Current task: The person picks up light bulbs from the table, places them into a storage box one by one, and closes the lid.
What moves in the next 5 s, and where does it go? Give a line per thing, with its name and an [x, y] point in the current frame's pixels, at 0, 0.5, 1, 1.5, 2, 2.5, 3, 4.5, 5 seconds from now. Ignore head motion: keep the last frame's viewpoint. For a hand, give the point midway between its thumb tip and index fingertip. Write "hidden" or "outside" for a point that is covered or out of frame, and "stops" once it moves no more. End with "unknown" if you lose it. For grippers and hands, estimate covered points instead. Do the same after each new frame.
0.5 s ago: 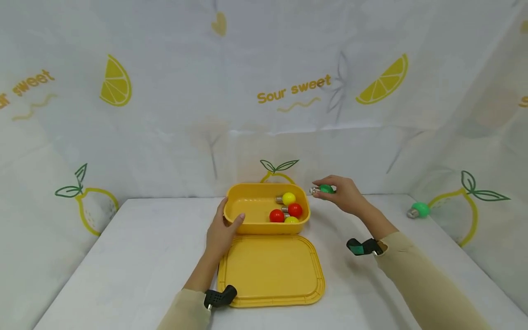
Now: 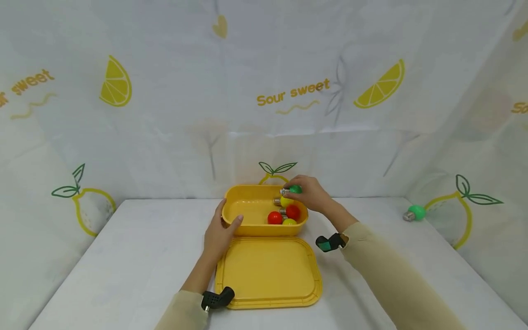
green light bulb: [294, 191] [279, 199] [274, 202] stops
green light bulb: [416, 213] [416, 213] [416, 213] [416, 213] [416, 213] [413, 211] [411, 209] [331, 188] [298, 188]
right hand: [290, 194] [275, 203] [271, 207] [274, 205] [328, 184] [391, 195] [407, 205] [329, 188] [296, 186]

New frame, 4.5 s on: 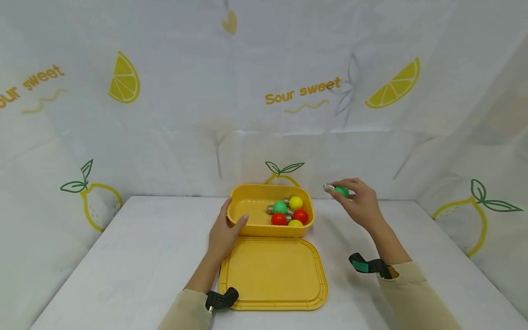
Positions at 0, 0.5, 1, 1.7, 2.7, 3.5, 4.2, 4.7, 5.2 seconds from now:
green light bulb: [340, 191] [305, 189] [294, 194] [286, 208] [286, 212] stops
yellow plastic lid: [274, 273] [274, 273] [274, 273] [274, 273] [274, 273] [274, 273] [279, 251] [281, 182] [280, 177]
left hand: [244, 207] [244, 207] [244, 207] [245, 207] [234, 223] [235, 274] [229, 251] [220, 179] [223, 172]
right hand: [338, 190] [304, 187] [291, 194] [284, 210] [315, 207] [324, 277] [342, 249] [355, 185] [346, 179]

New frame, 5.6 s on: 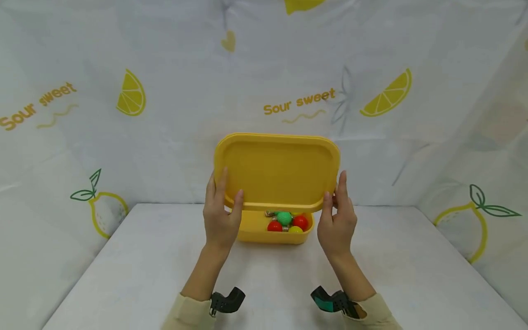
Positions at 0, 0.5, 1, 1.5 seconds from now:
yellow plastic lid: [277, 172] [276, 195] [272, 211] [271, 213]
left hand: [238, 180] [253, 200] [251, 214] [249, 214]
right hand: [340, 184] [322, 198] [314, 212] [312, 214]

